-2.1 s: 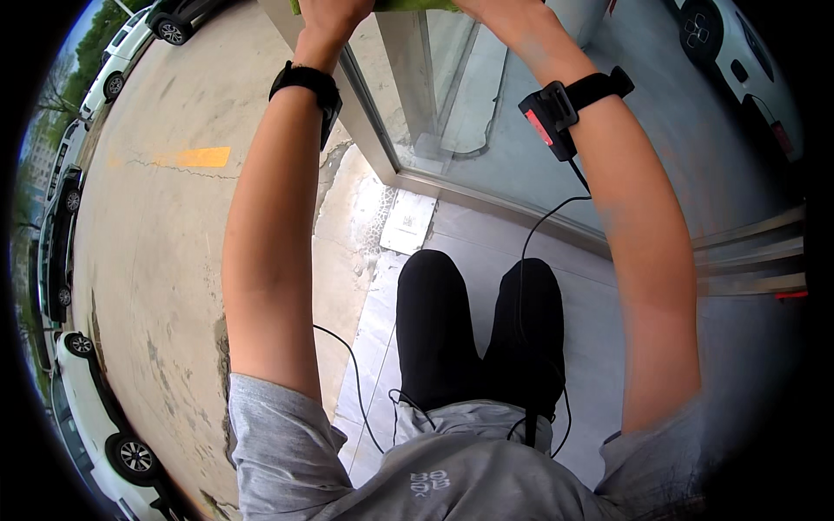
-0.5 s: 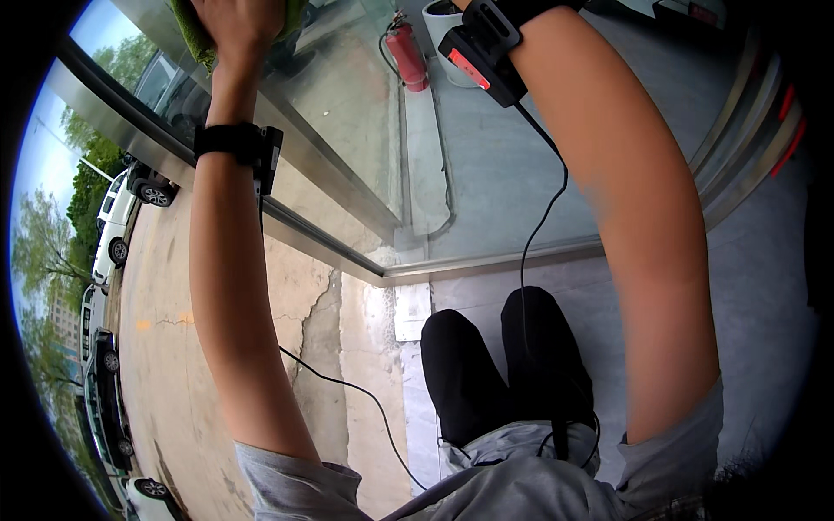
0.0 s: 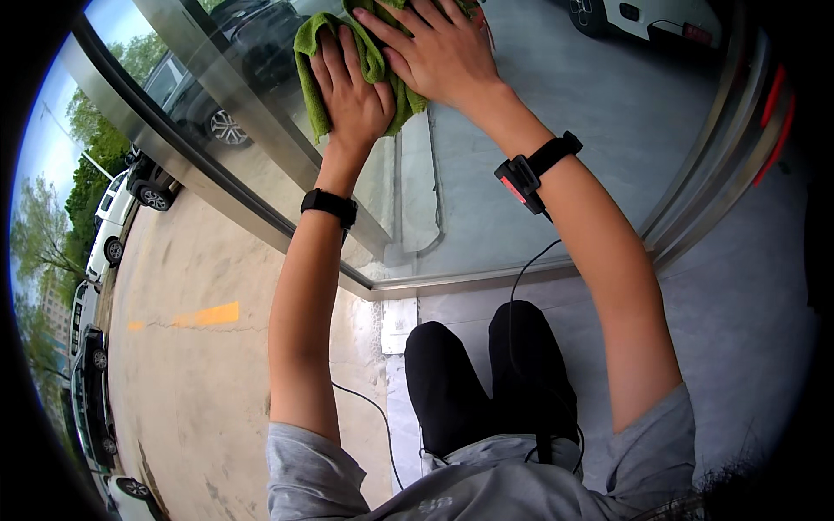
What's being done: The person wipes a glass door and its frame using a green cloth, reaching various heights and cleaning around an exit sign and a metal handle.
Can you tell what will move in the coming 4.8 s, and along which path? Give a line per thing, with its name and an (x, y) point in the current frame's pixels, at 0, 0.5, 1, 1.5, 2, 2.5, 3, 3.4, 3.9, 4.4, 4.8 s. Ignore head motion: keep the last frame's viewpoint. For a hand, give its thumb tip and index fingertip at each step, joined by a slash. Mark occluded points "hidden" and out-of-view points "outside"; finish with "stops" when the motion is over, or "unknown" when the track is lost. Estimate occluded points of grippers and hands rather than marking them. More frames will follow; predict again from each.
green cleaning cloth: (378, 59) (443, 151) (454, 112) outside (570, 66) (545, 200) (653, 74) (648, 165) (604, 182) (528, 105) (509, 183)
left hand: (380, 73)/(348, 28) (446, 180)/(430, 147) (441, 127)/(421, 88) outside (564, 81)/(564, 33) (519, 209)/(533, 189) (647, 66)/(661, 35) (642, 163)/(663, 148) (590, 188)/(606, 172) (526, 64)/(515, 26) (496, 206)/(494, 178)
right hand: (386, 48)/(366, 8) (456, 166)/(437, 138) (487, 101)/(478, 67) outside (578, 60)/(578, 22) (563, 196)/(569, 173) (681, 63)/(699, 46) (665, 166)/(683, 161) (626, 182)/(651, 172) (548, 65)/(569, 26) (504, 190)/(502, 164)

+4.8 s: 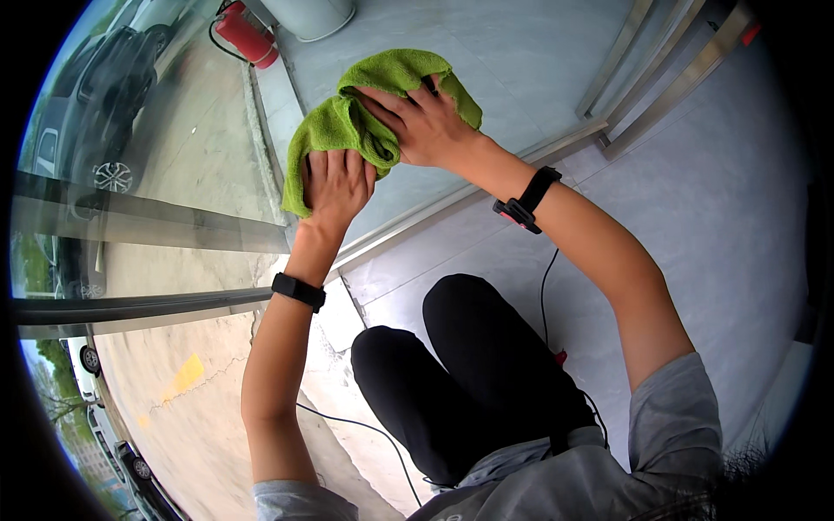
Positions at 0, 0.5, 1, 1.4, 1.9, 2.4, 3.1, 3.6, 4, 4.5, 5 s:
green cleaning cloth: (371, 120) (399, 167) (51, 119) (147, 192) (291, 237) (119, 263) (334, 231) (463, 361) outside outside hidden
left hand: (368, 157)/(345, 123) (375, 201)/(383, 175) unknown
right hand: (368, 133)/(344, 102) (424, 167)/(401, 154) unknown

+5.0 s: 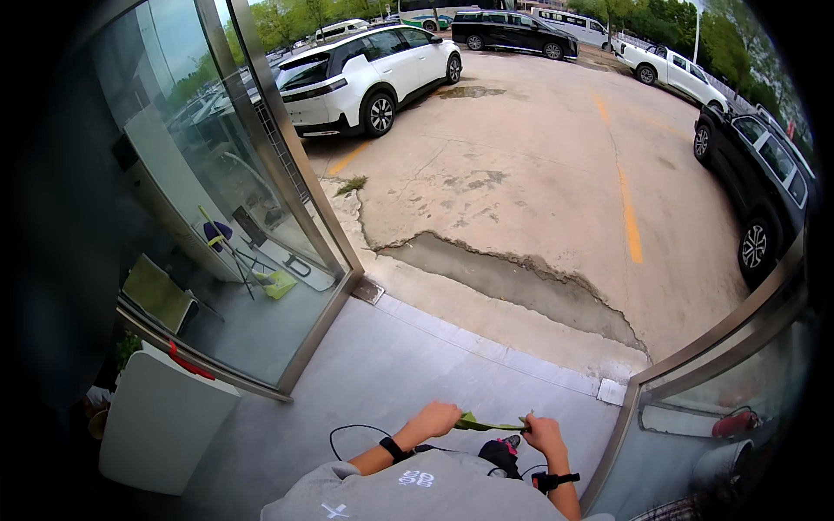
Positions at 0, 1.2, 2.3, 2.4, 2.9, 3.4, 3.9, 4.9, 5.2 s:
green cleaning cloth: (487, 425) (239, 367) (130, 319) (134, 320) (124, 305) (87, 260) (95, 264) (103, 262) (107, 271)
left hand: (452, 419)/(450, 419) (207, 389)/(206, 386) (123, 317)/(111, 309) (126, 319)/(118, 310) (125, 300)/(110, 290) (88, 259)/(84, 252) (98, 267)/(94, 259) (106, 267)/(98, 260) (109, 275)/(100, 265)
right hand: (523, 431)/(526, 423) (277, 348)/(275, 343) (134, 324)/(134, 300) (137, 328)/(139, 298) (129, 308)/(126, 283) (90, 275)/(91, 248) (96, 274)/(94, 248) (99, 268)/(101, 251) (103, 272)/(104, 260)

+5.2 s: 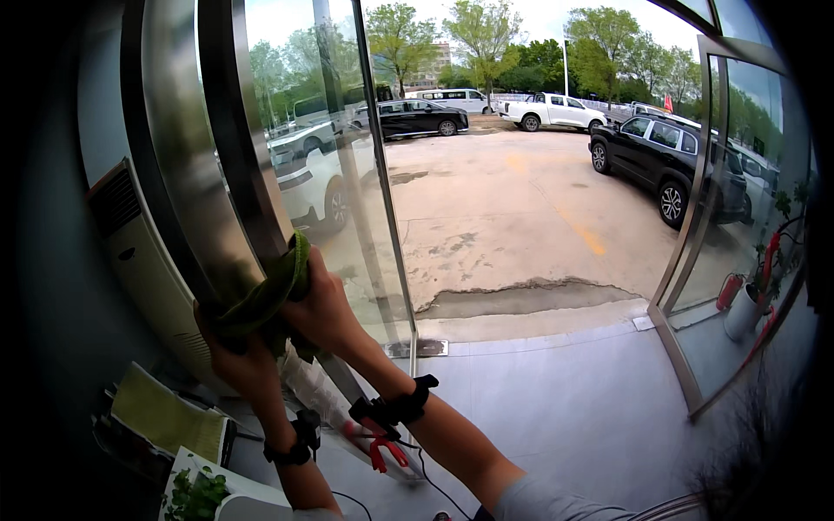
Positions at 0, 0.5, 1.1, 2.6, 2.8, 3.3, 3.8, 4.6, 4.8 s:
green cleaning cloth: (265, 300) (307, 374) (355, 420) (374, 430) (385, 441) (392, 446) (353, 449) stops
left hand: (243, 320)/(202, 304) (301, 380)/(249, 370) (349, 420)/(304, 404) (369, 425)/(340, 414) (380, 441)/(353, 426) (358, 463)/(346, 449) (344, 438)/(327, 417) (338, 432)/(347, 418) (342, 435)/(355, 424)
right hand: (272, 293)/(296, 259) (313, 360)/(328, 318) (362, 414)/(374, 390) (378, 422)/(381, 410) (390, 431)/(388, 420) (408, 442)/(411, 423) (348, 456)/(367, 422) (355, 446)/(368, 403) (363, 462)/(369, 421)

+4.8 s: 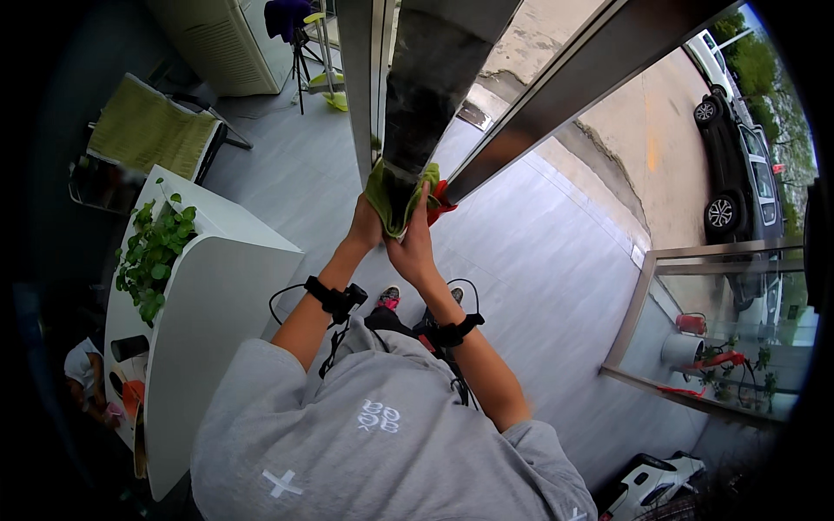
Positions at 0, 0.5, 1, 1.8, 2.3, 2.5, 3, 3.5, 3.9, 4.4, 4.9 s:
green cleaning cloth: (395, 208) (397, 185) (400, 189) outside outside outside hidden hidden (441, 28) (389, 167) (394, 193)
left hand: (384, 182)/(402, 172) (378, 155)/(399, 134) (379, 158)/(403, 140) outside outside outside unknown
right hand: (390, 226)/(431, 179) (395, 193)/(450, 147) (388, 202)/(448, 155) outside outside (393, 6)/outside unknown

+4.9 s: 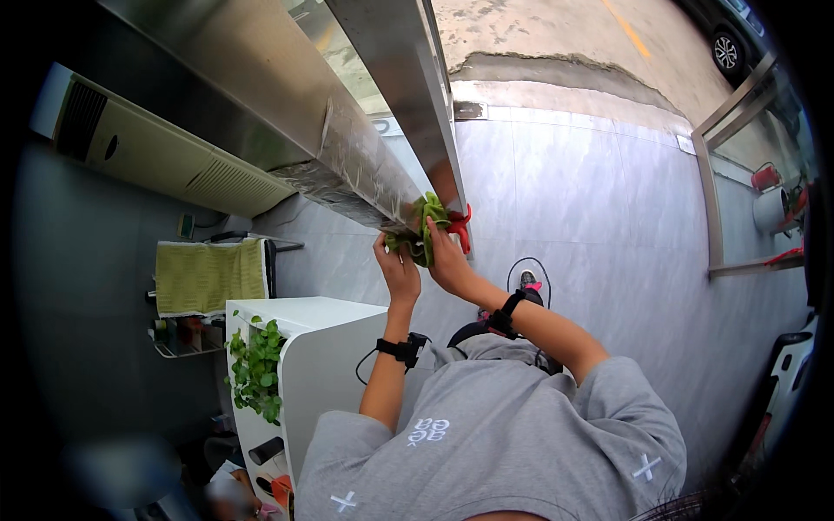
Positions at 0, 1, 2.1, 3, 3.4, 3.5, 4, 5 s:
green cleaning cloth: (420, 232) (415, 246) (409, 243) (406, 265) (431, 258) (432, 259) (449, 261) (482, 301)
left hand: (400, 242)/(404, 230) (412, 261)/(414, 233) (393, 241)/(400, 234) (406, 258)/(407, 243) (423, 266)/(424, 252) (428, 268)/(428, 254) (442, 268)/(444, 258) (467, 306)/(469, 295)
right hand: (427, 253)/(433, 216) (415, 252)/(421, 226) (421, 250)/(422, 234) (415, 260)/(412, 243) (427, 266)/(434, 243) (432, 268)/(439, 242) (443, 273)/(450, 251) (503, 280)/(497, 274)

